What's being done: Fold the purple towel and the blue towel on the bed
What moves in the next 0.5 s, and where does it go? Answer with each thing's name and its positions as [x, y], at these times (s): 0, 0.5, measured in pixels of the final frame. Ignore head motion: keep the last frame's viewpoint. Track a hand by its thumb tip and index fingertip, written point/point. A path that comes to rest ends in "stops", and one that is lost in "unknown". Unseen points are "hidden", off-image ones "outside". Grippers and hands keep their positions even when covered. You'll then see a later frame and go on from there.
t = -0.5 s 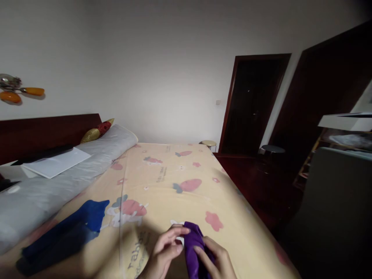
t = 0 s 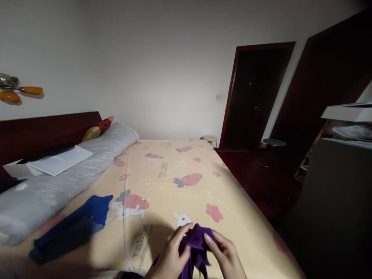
left hand: [187, 245]/[194, 226] [195, 245]/[197, 253]
right hand: [204, 235]/[197, 236] [195, 256]/[194, 244]

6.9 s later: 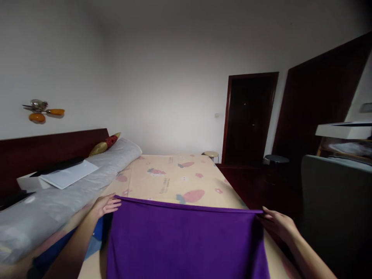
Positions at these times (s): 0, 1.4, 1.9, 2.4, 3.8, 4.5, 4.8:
purple towel: [186, 244] hidden [186, 251] [190, 254] stops

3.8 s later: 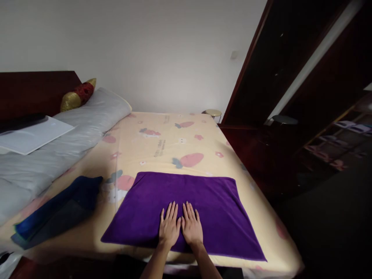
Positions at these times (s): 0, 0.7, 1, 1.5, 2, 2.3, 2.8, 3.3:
left hand: [178, 219]/[178, 205] [136, 220]/[132, 208] [128, 224]/[126, 210] [180, 209]/[182, 196] [145, 180]/[144, 173] [146, 179]/[144, 172] [137, 175]/[135, 174] [138, 170]/[136, 168]
right hand: [183, 218]/[183, 205] [218, 222]/[221, 210] [239, 231]/[238, 218] [182, 210]/[181, 197] [225, 190]/[227, 182] [226, 189]/[229, 180] [236, 182]/[239, 183] [234, 175]/[236, 176]

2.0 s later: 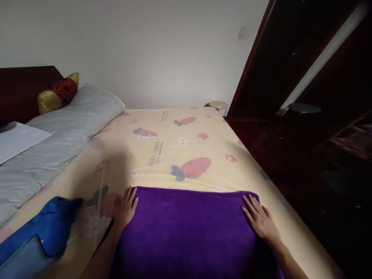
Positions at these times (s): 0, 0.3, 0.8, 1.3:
left hand: [137, 199]/[136, 188] [138, 198]/[135, 187] [126, 192]/[124, 190] [127, 186]/[126, 182]
right hand: [244, 211]/[244, 197] [244, 209]/[247, 196] [258, 199]/[260, 198] [255, 191]/[257, 190]

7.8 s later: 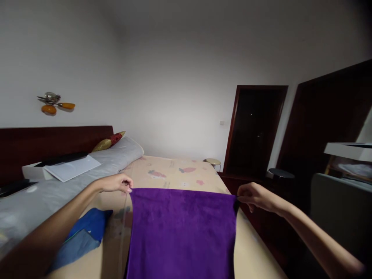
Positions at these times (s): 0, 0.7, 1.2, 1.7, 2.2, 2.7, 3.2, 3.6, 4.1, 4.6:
purple towel: [183, 235] [182, 205] [181, 228] [180, 250] [179, 253] stops
left hand: [132, 193]/[130, 193] [141, 208]/[145, 209] unknown
right hand: [236, 199]/[240, 202] [225, 213]/[225, 217] unknown

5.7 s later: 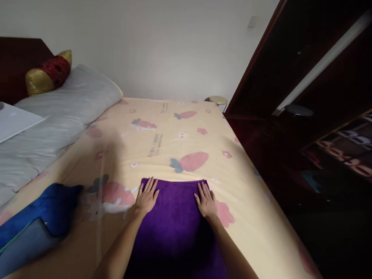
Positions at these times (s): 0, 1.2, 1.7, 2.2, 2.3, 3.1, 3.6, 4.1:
purple towel: [175, 227] [175, 227] [175, 227] [174, 228] [174, 234] [175, 242] [175, 240] [175, 238]
left hand: [157, 191]/[157, 179] outside/[143, 263] outside/[136, 260] unknown
right hand: [195, 194]/[199, 184] outside/[214, 260] [229, 272]/[216, 257] outside/[224, 273] outside/[227, 277] outside/[228, 278] outside/[225, 264] outside/[225, 256]

